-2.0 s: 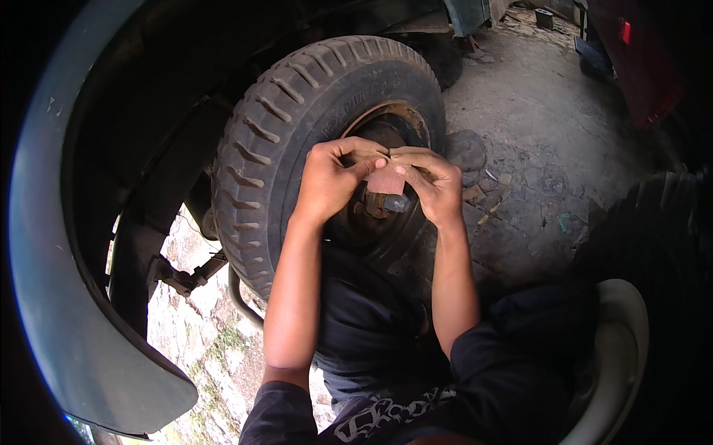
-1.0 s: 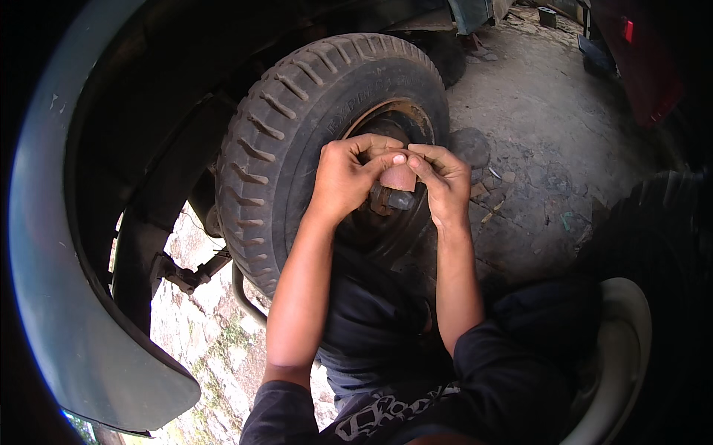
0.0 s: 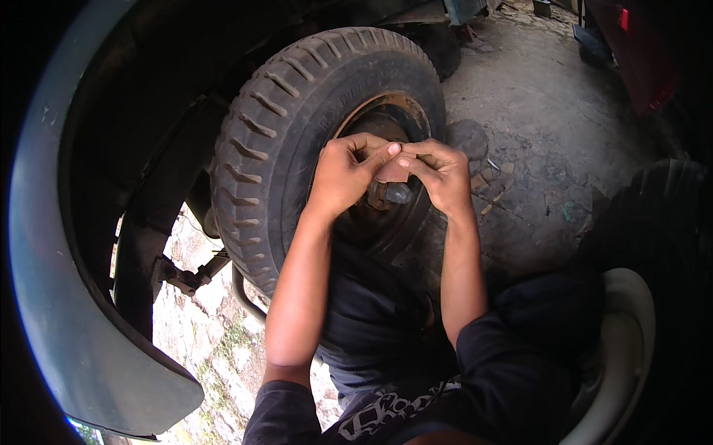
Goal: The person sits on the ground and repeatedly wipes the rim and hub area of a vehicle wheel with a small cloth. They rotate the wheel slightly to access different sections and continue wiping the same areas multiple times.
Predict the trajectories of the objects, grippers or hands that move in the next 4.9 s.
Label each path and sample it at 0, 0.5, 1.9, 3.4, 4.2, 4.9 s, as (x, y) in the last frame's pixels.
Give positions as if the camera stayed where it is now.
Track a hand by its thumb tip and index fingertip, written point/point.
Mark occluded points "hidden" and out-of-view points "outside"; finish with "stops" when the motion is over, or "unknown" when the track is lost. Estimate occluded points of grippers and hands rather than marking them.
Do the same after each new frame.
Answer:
small reddish-brown sanding cloth: (392, 168) (390, 154) (418, 113) (385, 108) (385, 105) (377, 106)
left hand: (393, 153)/(391, 152) (392, 155)/(391, 140) (285, 43)/(281, 43) (274, 54)/(280, 55) (269, 54)/(275, 50) (268, 55)/(276, 51)
right hand: (402, 157)/(399, 144) (401, 158)/(397, 139) (415, 117)/(420, 112) (387, 109)/(395, 107) (385, 104)/(393, 101) (378, 107)/(386, 102)

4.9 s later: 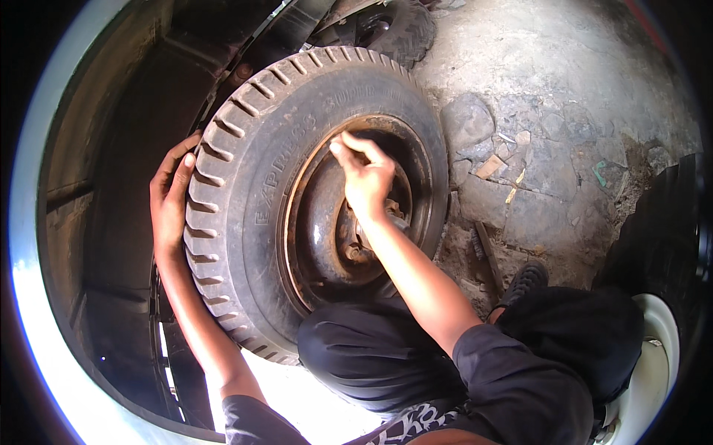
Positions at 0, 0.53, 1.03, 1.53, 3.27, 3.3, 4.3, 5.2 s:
small reddish-brown sanding cloth: (339, 139) (327, 149) (324, 153) (320, 159) (355, 285) (357, 282) (379, 272) (410, 252)
left hand: (188, 156)/(199, 139) (189, 156)/(199, 140) (191, 153)/(203, 140) (195, 146)/(207, 133) (235, 216)/(193, 178) (237, 222)/(190, 185) (235, 239)/(183, 208) (235, 239)/(183, 209)
right hand: (338, 141)/(348, 129) (324, 156)/(332, 142) (322, 159)/(329, 146) (316, 168)/(323, 153) (351, 286)/(351, 272) (353, 287)/(354, 273) (380, 275)/(381, 268) (409, 251)/(412, 246)

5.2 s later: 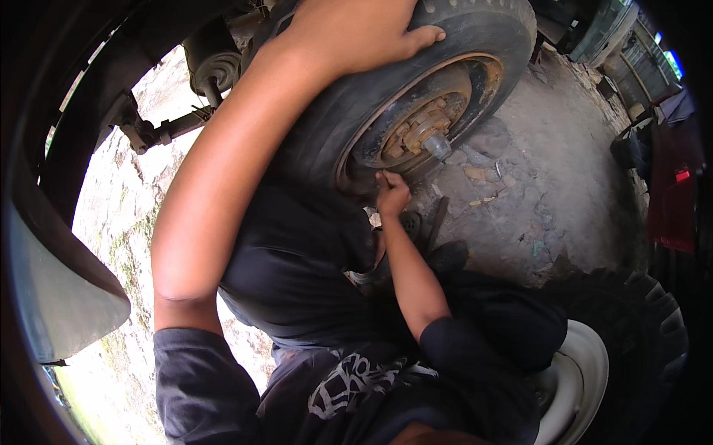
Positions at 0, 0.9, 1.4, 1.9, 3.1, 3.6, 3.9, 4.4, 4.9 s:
small reddish-brown sanding cloth: (381, 175) (395, 175) (383, 177) (410, 161) (405, 157) (403, 156) (377, 165) (467, 137) (452, 112)
left hand: (429, 20)/outside (433, 22)/outside (428, 24)/outside (450, 109)/(492, 89) (413, 171)/(428, 151) (417, 169)/(429, 144) (424, 168)/(432, 141) (455, 140)/(464, 118) (446, 118)/(461, 93)
right hand: (382, 173)/(387, 172) (386, 174)/(390, 173) (382, 172)/(386, 172) (398, 161)/(402, 162) (400, 155)/(403, 157) (402, 157)/(406, 160) (383, 166)/(388, 168) (475, 140)/(471, 130) (458, 124)/(466, 110)

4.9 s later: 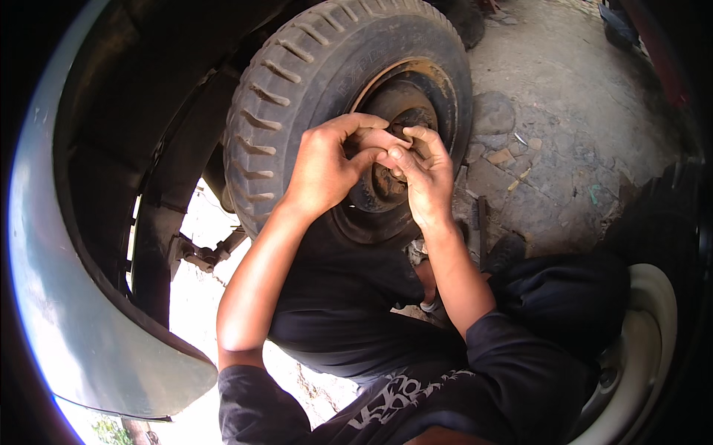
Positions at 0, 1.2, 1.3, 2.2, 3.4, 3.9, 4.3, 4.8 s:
small reddish-brown sanding cloth: (385, 144) (472, 118) (487, 119) (469, 137) (484, 152) (472, 156) (400, 118) (385, 99)
left hand: (380, 154)/(380, 125) (466, 93)/(472, 80) (483, 94)/(487, 83) (465, 118)/(477, 108) (476, 156)/(485, 140) (465, 134)/(470, 120) (389, 49)/(391, 40) (362, 35)/(354, 22)
right hand: (396, 150)/(402, 129) (482, 122)/(487, 98) (495, 126)/(502, 103) (470, 133)/(486, 115) (483, 159)/(492, 150) (472, 163)/(477, 155) (400, 125)/(406, 118) (386, 100)/(392, 93)

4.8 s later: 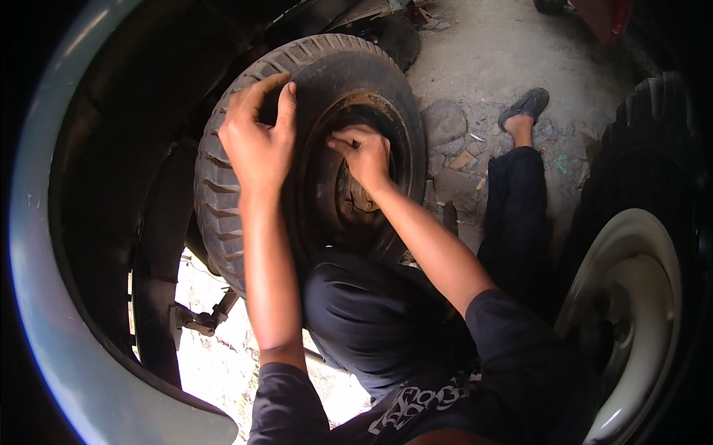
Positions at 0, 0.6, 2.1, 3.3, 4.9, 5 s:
small reddish-brown sanding cloth: (332, 137) (326, 149) (323, 162) (334, 133) (346, 134) (353, 128)
left hand: (290, 85)/(280, 75) (254, 79)/(241, 76) (253, 70)/(232, 81) (267, 79)/(246, 73) (274, 85)/(268, 56) (276, 84)/(270, 55)
right hand: (334, 138)/(337, 130) (329, 149)/(330, 141) (331, 158)/(327, 151) (334, 139)/(338, 131) (344, 141)/(346, 138) (351, 135)/(353, 131)

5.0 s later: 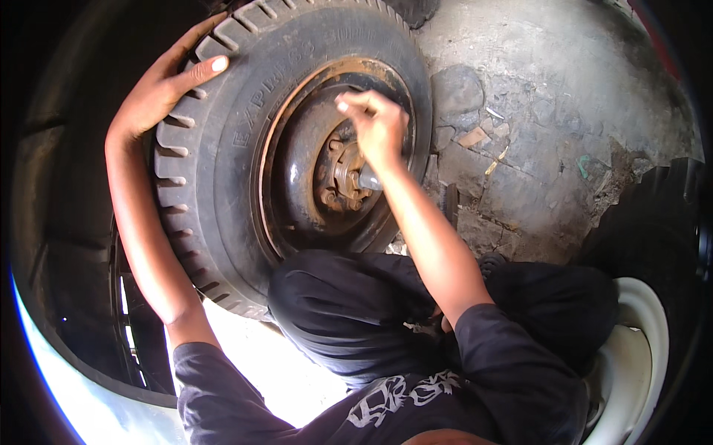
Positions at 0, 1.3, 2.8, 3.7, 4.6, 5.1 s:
small reddish-brown sanding cloth: (341, 100) (394, 125) (418, 126) (390, 74) (370, 81) (379, 75)
left hand: (228, 61)/(229, 20) (376, 132)/(379, 107) (392, 130)/(402, 122) (218, 5)/(199, 1) (258, 44)/(230, 7) (260, 43)/(234, 3)
right hand: (338, 109)/(341, 104) (380, 139)/(392, 112) (421, 134)/(410, 105) (389, 77)/(394, 71) (369, 83)/(375, 81) (373, 74)/(375, 73)

